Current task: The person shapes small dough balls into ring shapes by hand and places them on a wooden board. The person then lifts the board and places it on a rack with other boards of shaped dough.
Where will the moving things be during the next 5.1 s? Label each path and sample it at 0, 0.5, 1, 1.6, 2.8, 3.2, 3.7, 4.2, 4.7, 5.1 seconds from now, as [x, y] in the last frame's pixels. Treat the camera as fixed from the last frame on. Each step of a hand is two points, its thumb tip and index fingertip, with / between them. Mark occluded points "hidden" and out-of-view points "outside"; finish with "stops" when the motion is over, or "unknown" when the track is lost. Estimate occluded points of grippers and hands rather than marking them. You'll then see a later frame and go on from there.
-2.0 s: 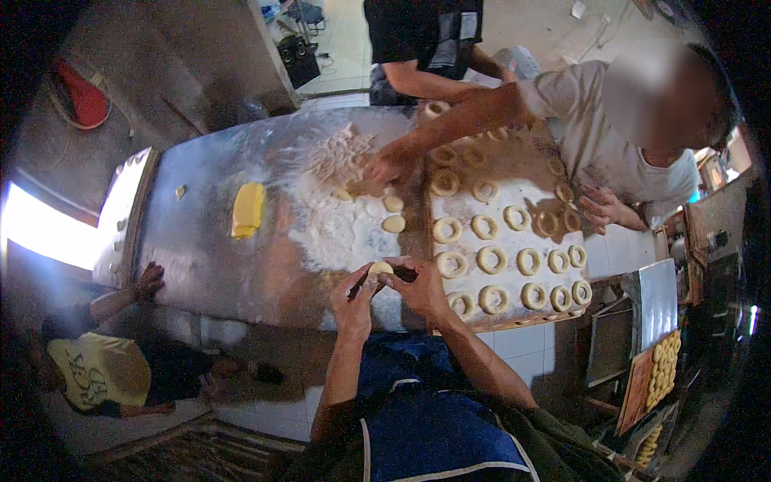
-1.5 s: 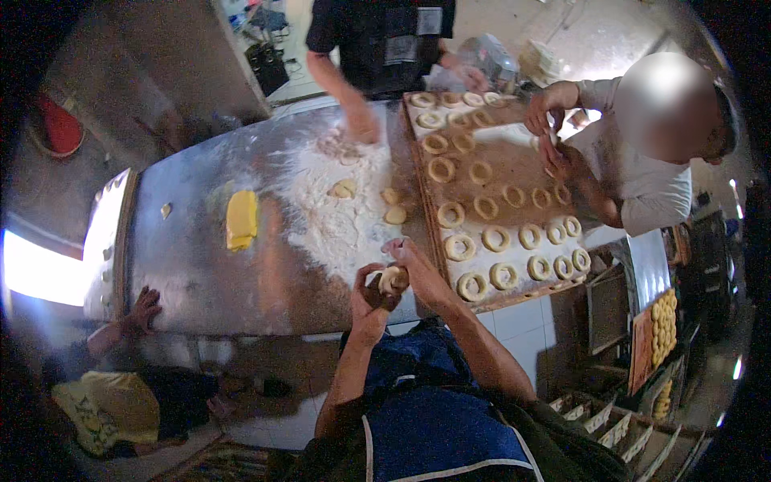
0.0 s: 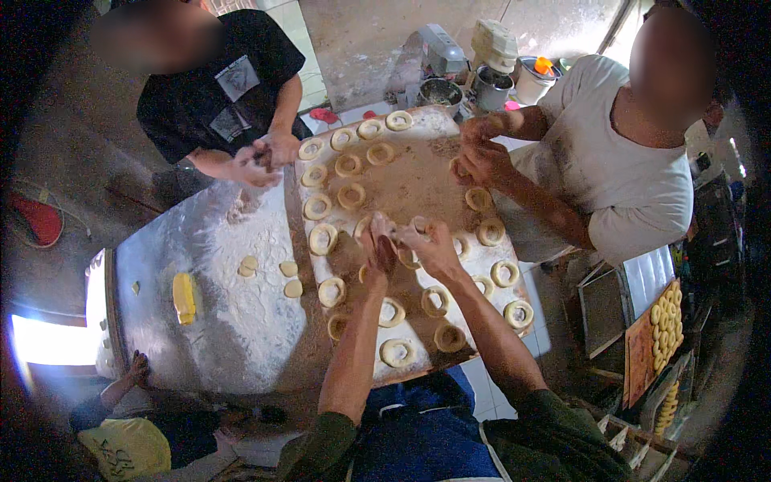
piece of doughnut dough: [395, 241] [401, 218] [390, 219] stops
piece of doughnut dough: [293, 289] [292, 290] [289, 316] [279, 364] [408, 262] [442, 215] [427, 209] stops
piece of doughnut dough: [246, 270] [246, 270] [246, 270] [246, 270] [246, 270] [246, 270] [251, 249] [259, 286] [246, 341] [244, 346]
left hand: [386, 222]/[382, 217] [300, 286]/[290, 281] [287, 323]/[284, 313] [281, 365]/[273, 347] [405, 259]/[402, 254] [415, 194]/[406, 197] [274, 244]/[268, 241] [254, 290]/[252, 279] [243, 342]/[249, 332] [221, 356]/[227, 335]
right hand: [403, 230]/[411, 243] [417, 242]/[413, 220] [297, 325]/[298, 312] [276, 344]/[275, 331] [409, 258]/[416, 278] [440, 219]/[446, 211] [446, 232]/[449, 216] [285, 314]/[284, 294] [246, 349]/[239, 320] [259, 321]/[263, 327]

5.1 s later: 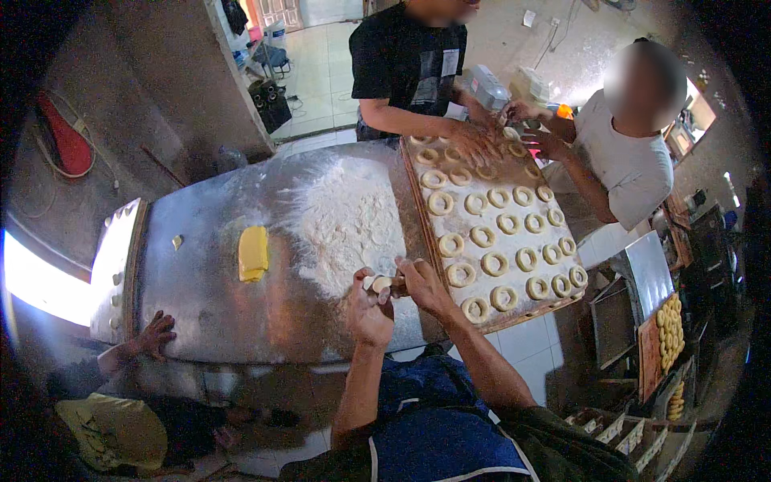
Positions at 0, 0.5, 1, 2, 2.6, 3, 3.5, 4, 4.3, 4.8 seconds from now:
floured wooden board of dough rings: [496, 219] [496, 219] [496, 219] [496, 219] [481, 216] [483, 212] [571, 258] [628, 288] [714, 294] hidden
piece of doughnut dough: [499, 198] [499, 198] [499, 198] [499, 198] [499, 198] [490, 189] [570, 239] [646, 272] [733, 274] hidden
piece of doughnut dough: [523, 195] [523, 195] [523, 195] [523, 195] [523, 195] [519, 191] [590, 257] [650, 310] [732, 321] hidden
piece of doughnut dough: [379, 284] [433, 263] [484, 224] [491, 177] [498, 167] [502, 164] [583, 212] [665, 297] hidden hidden
left hand: [361, 288]/[364, 270] [415, 253]/[422, 257] [471, 217]/[467, 223] [488, 174]/[482, 168] [411, 307]/[395, 303] [388, 287]/[378, 283] [536, 193]/[523, 175] [585, 175]/[587, 172] [612, 171]/[617, 174] [676, 201]/[675, 201]
right hand: [400, 259]/[393, 272] [441, 245]/[430, 266] [488, 212]/[491, 234] [546, 195]/[552, 185] [570, 256]/[564, 264] [574, 255]/[559, 258] [586, 365]/[591, 350] [592, 432]/[586, 417] [670, 465]/[666, 441] unknown

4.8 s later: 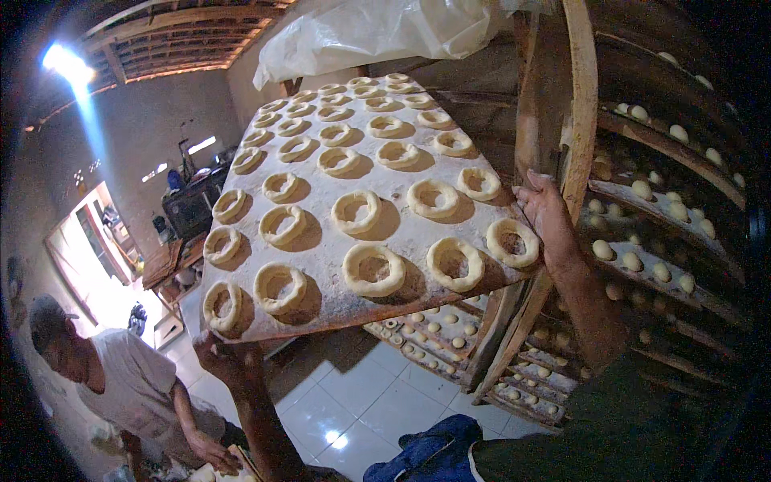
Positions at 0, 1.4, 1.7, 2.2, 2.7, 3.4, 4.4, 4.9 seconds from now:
floured wooden board of dough rings: [349, 169] [450, 91] [455, 86] hidden hidden hidden hidden hidden
left hand: [217, 336]/[214, 330] [338, 115]/[351, 110] [358, 96]/[369, 99] [434, 290]/[425, 289] outside outside outside outside
right hand: [536, 167]/[502, 182] [511, 132]/[505, 125] [515, 107]/[515, 106] [409, 311]/[400, 308] [398, 472]/[392, 476] outside outside outside

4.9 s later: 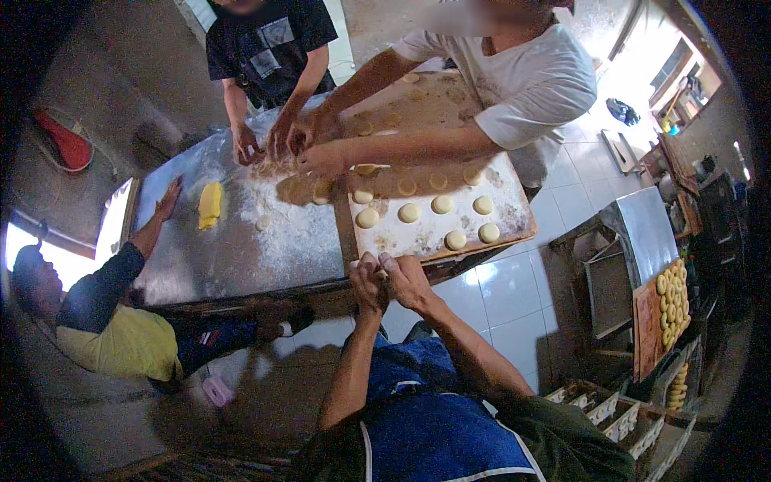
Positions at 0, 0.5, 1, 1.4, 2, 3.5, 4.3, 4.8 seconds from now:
piece of doughnut dough: [383, 272] [381, 274] [381, 250] stops
piece of doughnut dough: hidden hidden [418, 207] [386, 225] [305, 232] [385, 238] [370, 223] [365, 220]
left hand: [361, 258]/[370, 266] [372, 258]/[374, 261] [376, 249]/[368, 240] [375, 229]/[366, 219] [305, 236]/[302, 233] [358, 224]/[376, 232] [366, 220]/[359, 213] [317, 215]/[310, 205]
right hand: [385, 256]/[385, 277] [379, 258]/[382, 270] [411, 225]/[415, 202] [392, 227]/[400, 220] [314, 237]/[320, 228] [386, 221]/[393, 246] [456, 245]/[460, 234] [355, 254]/[354, 241]

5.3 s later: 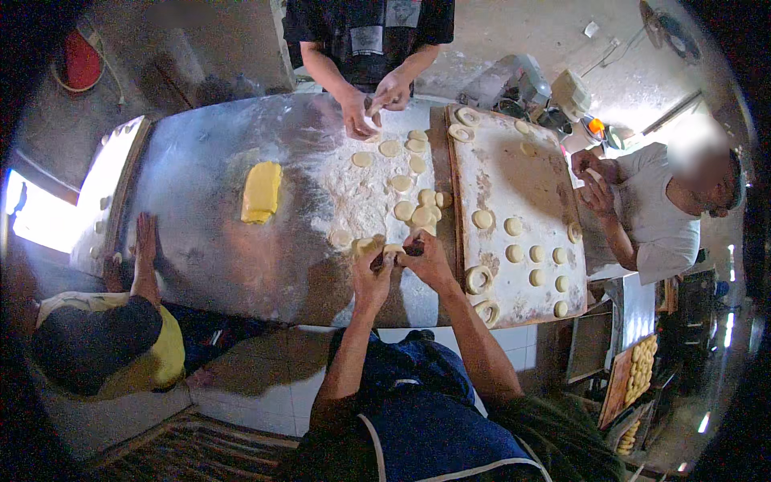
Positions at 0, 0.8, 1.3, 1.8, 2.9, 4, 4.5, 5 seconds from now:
piece of doughnut dough: [393, 252] [478, 276] [506, 299] [506, 317] [513, 311] stops
piece of doughnut dough: hidden hidden [539, 278] [539, 278] [516, 261] [446, 266] [484, 277] [508, 290]
left hand: [391, 255]/[381, 247] [476, 270]/[469, 263] [489, 280]/[490, 285] [505, 309]/[498, 299] [518, 272]/[512, 254] [439, 266]/[435, 246] [473, 258]/[473, 257] [500, 279]/[497, 267]
right hand: [397, 255]/[408, 245] [491, 256]/[474, 278] [525, 284]/[505, 305] [524, 311]/[505, 317] [528, 292]/[531, 287] [445, 274]/[448, 253] [493, 250]/[475, 273] [518, 271]/[498, 292]

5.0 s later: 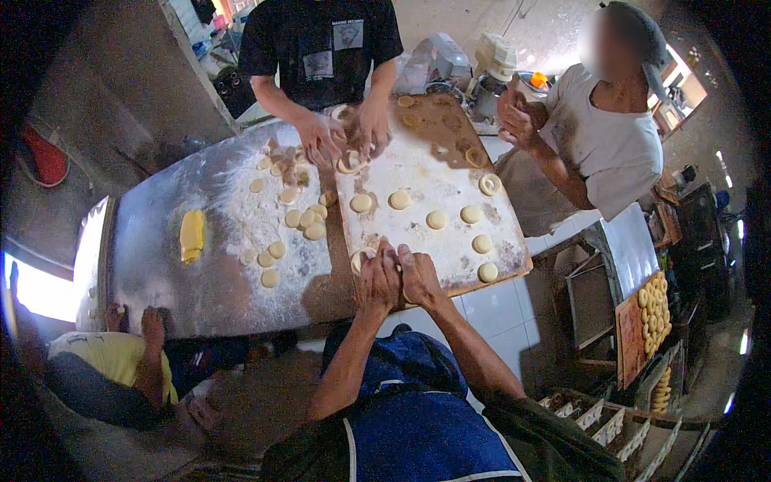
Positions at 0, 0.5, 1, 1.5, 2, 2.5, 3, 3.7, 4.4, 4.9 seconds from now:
piece of doughnut dough: [396, 265] [408, 254] [400, 252] stops
piece of doughnut dough: [488, 272] [488, 272] [485, 278] [324, 268] [306, 272] [334, 267] [394, 266] [448, 286] [445, 278] [451, 279]
left hand: [386, 256]/[385, 245] [386, 233]/[379, 230] [385, 244]/[378, 237] [268, 290]/[267, 287] [304, 270]/[306, 265] [318, 264]/[316, 258] [371, 251]/[384, 253] [444, 271]/[438, 271] [450, 268]/[443, 254] [441, 232]/[429, 225]
right hand: [400, 242]/[399, 271] [420, 254]/[429, 240] [482, 278]/[490, 275] [321, 263]/[326, 255] [311, 279]/[324, 256] [340, 245]/[338, 264] [406, 245]/[391, 267] [459, 269]/[448, 289] [476, 270]/[490, 249] [477, 255]/[482, 251]

